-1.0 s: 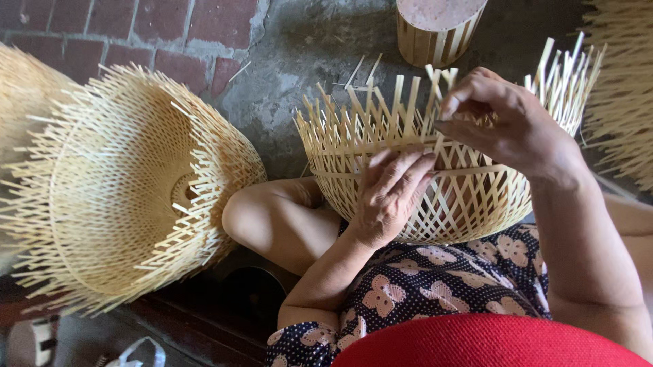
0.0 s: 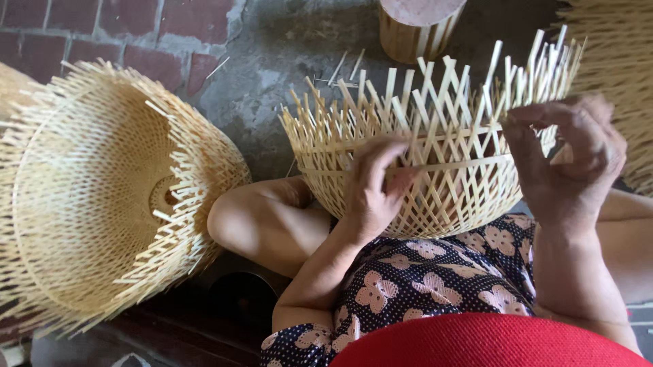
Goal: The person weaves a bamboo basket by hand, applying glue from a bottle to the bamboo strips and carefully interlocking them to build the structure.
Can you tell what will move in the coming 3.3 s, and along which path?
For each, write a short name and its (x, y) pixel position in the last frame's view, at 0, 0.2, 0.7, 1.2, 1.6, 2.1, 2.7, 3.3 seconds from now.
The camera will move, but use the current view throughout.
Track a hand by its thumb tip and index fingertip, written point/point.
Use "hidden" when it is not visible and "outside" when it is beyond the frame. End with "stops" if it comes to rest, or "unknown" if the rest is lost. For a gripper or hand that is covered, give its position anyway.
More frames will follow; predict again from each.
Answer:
partly woven bamboo basket: (428, 155) (442, 152) (470, 149) (479, 150) (472, 150) (469, 151) (475, 152) (469, 148)
left hand: (423, 166)/(405, 144) (424, 166)/(402, 135) (427, 168)/(412, 137) (433, 169)/(419, 136) (432, 171)/(417, 139) (430, 172)/(415, 139) (429, 172)/(420, 144) (424, 167)/(415, 140)
right hand: (494, 125)/(512, 120) (482, 173)/(505, 137) (465, 191)/(503, 129) (492, 159)/(507, 157) (489, 155)/(507, 156) (520, 153)/(525, 158) (518, 186)/(525, 189) (497, 190)/(508, 191)

